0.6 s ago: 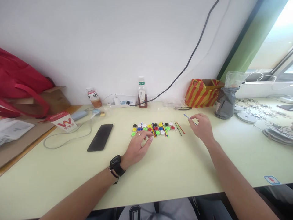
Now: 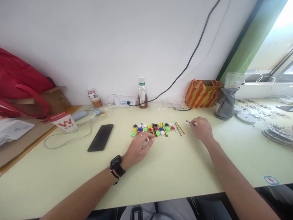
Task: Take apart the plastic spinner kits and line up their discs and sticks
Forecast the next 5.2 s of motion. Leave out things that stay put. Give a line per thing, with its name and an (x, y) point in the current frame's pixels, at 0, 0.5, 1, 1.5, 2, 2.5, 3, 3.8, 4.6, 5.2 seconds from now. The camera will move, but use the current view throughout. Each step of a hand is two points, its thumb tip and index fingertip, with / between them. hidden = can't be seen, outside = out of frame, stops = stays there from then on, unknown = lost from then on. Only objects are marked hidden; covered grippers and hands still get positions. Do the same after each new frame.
red plastic stick: (181, 128) (181, 128) (180, 127) (175, 126) (174, 127) (159, 145) (166, 144) (159, 143) stops
red plastic disc: (173, 128) (173, 128) (173, 128) (173, 128) (174, 128) (159, 148) (156, 148) (156, 144) stops
left hand: (153, 139)/(155, 139) (153, 141)/(156, 139) (153, 141)/(156, 140) (154, 142)/(157, 140) (155, 142)/(157, 142) (160, 157)/(160, 144) (158, 152)/(157, 149) (159, 149)/(161, 145) (160, 150)/(160, 147) (159, 147)/(159, 145)
right hand: (192, 124)/(191, 125) (184, 126)/(182, 127) (183, 126)/(182, 129) (179, 126)/(175, 126) (176, 128)/(172, 129) (162, 148)/(162, 150) (165, 137)/(162, 141) (161, 145)/(160, 146) (161, 145)/(159, 141) (163, 143)/(163, 143)

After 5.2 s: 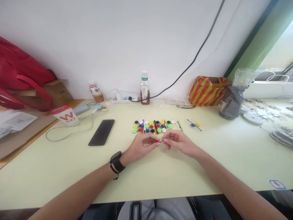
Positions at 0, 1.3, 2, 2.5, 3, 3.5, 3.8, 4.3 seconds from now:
red plastic stick: (162, 141) (159, 143) (156, 139) (159, 146) (173, 124) (186, 125) (188, 122) (188, 122)
red plastic disc: (158, 142) (157, 143) (158, 139) (160, 140) (174, 126) (190, 127) hidden hidden
left hand: (160, 144)/(160, 142) (161, 148)/(161, 145) (159, 142)/(157, 138) (159, 143)/(158, 139) (159, 140)/(159, 135) (159, 143)/(160, 138) (159, 143)/(160, 139) (160, 144)/(160, 145)
right hand: (165, 140)/(164, 141) (164, 140)/(164, 140) (166, 138)/(168, 147) (161, 143)/(161, 144) (172, 129)/(173, 131) (190, 129)/(189, 131) (190, 126)/(190, 127) (184, 125)/(185, 129)

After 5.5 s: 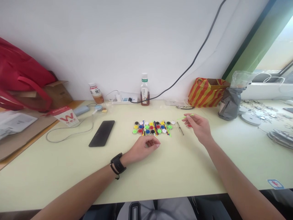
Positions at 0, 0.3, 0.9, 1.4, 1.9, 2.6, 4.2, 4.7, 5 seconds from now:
green plastic stick: (190, 116) (185, 119) (174, 126) (176, 127) (179, 137) (163, 137) (152, 144) (153, 146) (153, 144)
green plastic disc: (170, 127) (170, 127) (170, 127) (173, 128) (175, 140) (157, 143) (157, 143) (158, 145) (157, 143)
right hand: (187, 117)/(185, 117) (188, 118)/(186, 122) (178, 129)/(175, 128) (180, 130)/(177, 131) (181, 138)/(183, 140) (168, 139)/(165, 141) (175, 142)/(171, 136) unknown

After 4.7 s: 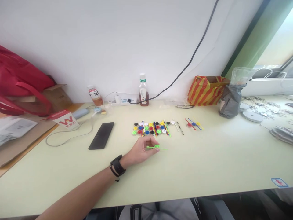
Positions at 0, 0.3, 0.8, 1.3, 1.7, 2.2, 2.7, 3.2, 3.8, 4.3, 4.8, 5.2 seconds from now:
green plastic stick: (152, 147) (153, 145) (160, 141) (159, 139) (160, 141) (157, 143) (158, 148) (158, 146) (159, 150) (162, 140) (188, 130) hidden
green plastic disc: (157, 147) (157, 144) (159, 141) (158, 141) (160, 141) (157, 142) (158, 143) (157, 141) (159, 144) (162, 140) (188, 132) hidden
left hand: (160, 150)/(158, 147) (160, 147)/(157, 145) (160, 148)/(159, 141) (160, 146)/(158, 141) (159, 145)/(159, 140) (157, 140)/(156, 137) (158, 142)/(159, 140) (157, 139)/(156, 139) (159, 142)/(159, 141) (160, 143)/(160, 140) (161, 145)/(160, 145) (161, 146)/(160, 146)

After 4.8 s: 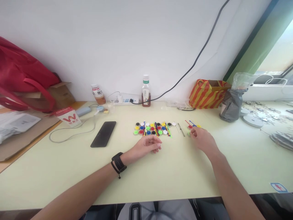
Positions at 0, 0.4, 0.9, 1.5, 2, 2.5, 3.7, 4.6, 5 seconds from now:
black plastic stick: (181, 130) (182, 129) (183, 123) (175, 127) (180, 130) (184, 144) (156, 146) stops
black plastic disc: (169, 124) (169, 124) (169, 124) (169, 124) (173, 127) (175, 144) (157, 146) stops
left hand: (162, 145)/(161, 146) (162, 146)/(161, 147) (162, 146)/(161, 147) (163, 147)/(162, 148) (163, 148)/(162, 149) (165, 155)/(164, 147) (161, 148)/(163, 148) stops
right hand: (193, 134)/(192, 136) (185, 133)/(185, 132) (187, 131)/(183, 129) (181, 133)/(177, 135) (187, 134)/(184, 137) (192, 147)/(191, 151) (167, 145)/(163, 147) stops

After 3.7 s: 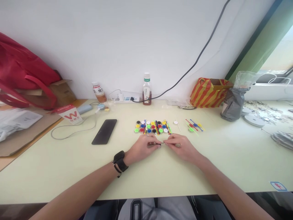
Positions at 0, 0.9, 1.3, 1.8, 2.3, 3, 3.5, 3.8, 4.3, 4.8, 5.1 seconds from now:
black plastic stick: (157, 144) (158, 142) (158, 142) (160, 143) (159, 141) (173, 148) (188, 124) (192, 127) (192, 127) (192, 127) hidden
black plastic disc: (158, 144) (158, 143) (158, 143) (159, 143) (159, 143) (175, 148) (193, 130) (194, 130) (194, 130) (194, 130) hidden
white plastic stick: (179, 128) (179, 128) (179, 128) (179, 128) (179, 128) (179, 128) (179, 128) (179, 129) (185, 114) (194, 123) (185, 124)
left hand: (161, 146)/(163, 146) (161, 146)/(160, 144) (160, 146)/(159, 146) (161, 148)/(159, 146) (155, 135)/(157, 133) (155, 135)/(157, 136) (155, 136)/(157, 138) (156, 137)/(158, 138) stops
right hand: (167, 143)/(163, 145) (165, 142)/(162, 146) (166, 143)/(162, 146) (164, 145)/(162, 138) (169, 138)/(171, 143) (177, 150)/(176, 151) (190, 130)/(187, 130) (180, 134)/(179, 134) (186, 126)/(185, 123) (194, 121)/(191, 120) (185, 126)/(183, 124)

